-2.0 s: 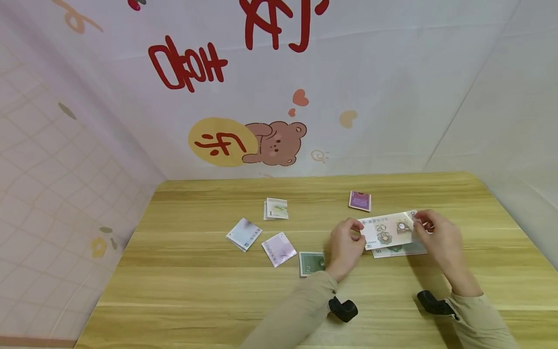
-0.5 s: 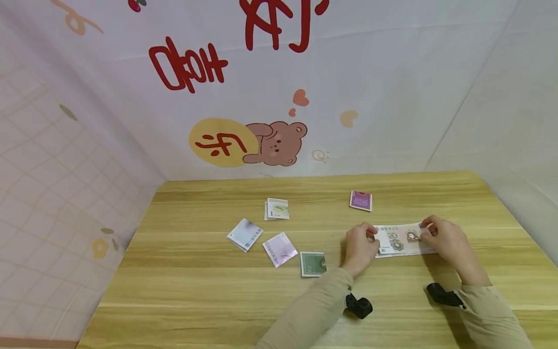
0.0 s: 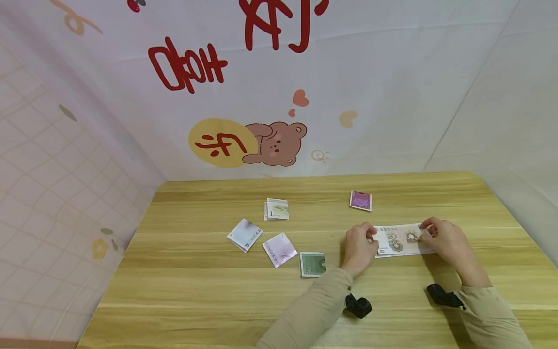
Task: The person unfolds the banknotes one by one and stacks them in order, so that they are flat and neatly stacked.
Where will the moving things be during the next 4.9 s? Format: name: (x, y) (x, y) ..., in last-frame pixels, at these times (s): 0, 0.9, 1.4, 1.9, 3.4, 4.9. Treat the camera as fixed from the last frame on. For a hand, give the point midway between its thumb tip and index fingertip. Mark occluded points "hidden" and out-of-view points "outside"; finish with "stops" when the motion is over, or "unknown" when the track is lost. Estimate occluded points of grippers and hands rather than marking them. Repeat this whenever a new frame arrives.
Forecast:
left hand: (379, 240) (362, 238) (342, 231) (316, 229) (227, 236) (237, 229)
right hand: (425, 234) (431, 229) (389, 233) (355, 243) (260, 242) (256, 239)

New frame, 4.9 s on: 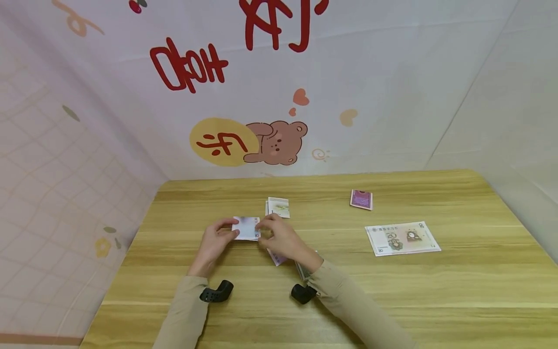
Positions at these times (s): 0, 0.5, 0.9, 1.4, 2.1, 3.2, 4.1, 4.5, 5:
blue 10 play banknote: (246, 228) (262, 218) (277, 218) (289, 219) (319, 228) (353, 234) (386, 232) (396, 235) (398, 237)
left hand: (238, 228) (255, 225) (273, 228) (292, 229) (304, 231) (329, 235) (364, 235) (378, 239) (381, 240)
right hand: (258, 237) (273, 234) (287, 227) (296, 228) (334, 227) (382, 229) (416, 224) (425, 229) (424, 233)

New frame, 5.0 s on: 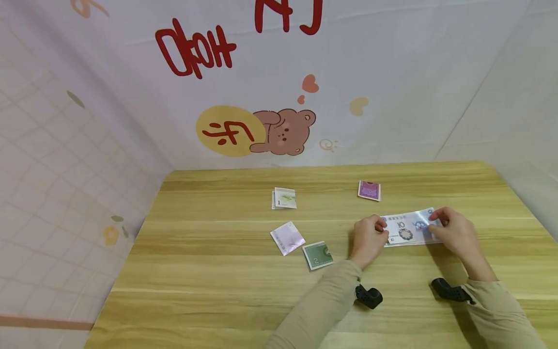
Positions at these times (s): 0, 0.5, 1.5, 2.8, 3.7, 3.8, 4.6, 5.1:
blue 10 play banknote: (409, 228) (409, 228) (409, 229) (424, 226) stops
left hand: (390, 231) (389, 231) (386, 233) (344, 223) (299, 221) (295, 222) (277, 229) (278, 230)
right hand: (434, 225) (433, 228) (434, 231) (380, 232) (337, 249) (332, 249) (296, 248) (296, 250)

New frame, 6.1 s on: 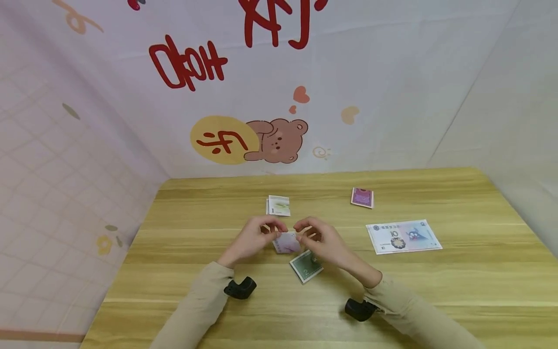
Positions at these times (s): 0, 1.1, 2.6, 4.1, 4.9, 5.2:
purple 5 play banknote: (287, 241) (301, 228) (347, 230) (397, 230) (403, 235) (403, 236)
left hand: (284, 234) (298, 227) (325, 228) (375, 233) (380, 237) (381, 237)
right hand: (296, 236) (310, 239) (370, 225) (423, 225) (427, 230) (427, 232)

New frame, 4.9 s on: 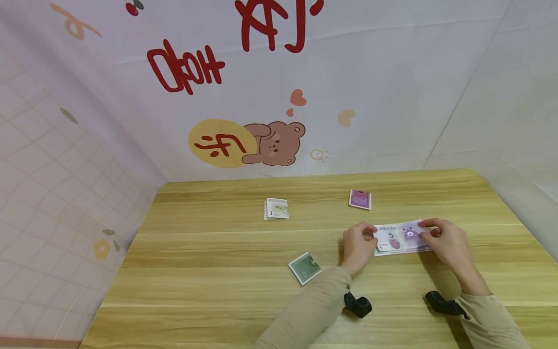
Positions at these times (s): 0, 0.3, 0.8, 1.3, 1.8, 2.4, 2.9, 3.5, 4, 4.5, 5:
left hand: (378, 238) (379, 239) (379, 238) (380, 240) (366, 234) (339, 229) (309, 220) (266, 209) (265, 209) (268, 209) (274, 214)
right hand: (425, 231) (425, 233) (423, 234) (424, 235) (422, 229) (380, 227) (344, 225) (314, 222) (290, 212) (290, 212) (291, 219)

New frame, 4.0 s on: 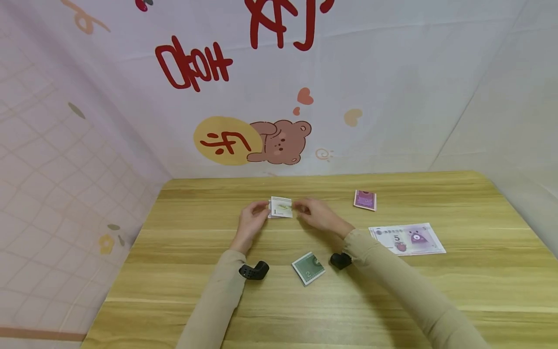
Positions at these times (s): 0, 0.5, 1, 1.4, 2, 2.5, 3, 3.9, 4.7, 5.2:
pale green 1 play banknote: (281, 207) (284, 209) (287, 216) (290, 217) (303, 220) (318, 222) (334, 222) (373, 228) (403, 233) (405, 237)
left hand: (269, 207) (272, 208) (278, 213) (283, 215) (302, 216) (308, 219) (316, 222) (353, 229) (382, 236) (383, 238)
right hand: (295, 211) (294, 211) (295, 218) (296, 220) (305, 220) (331, 218) (356, 216) (399, 224) (430, 228) (429, 234)

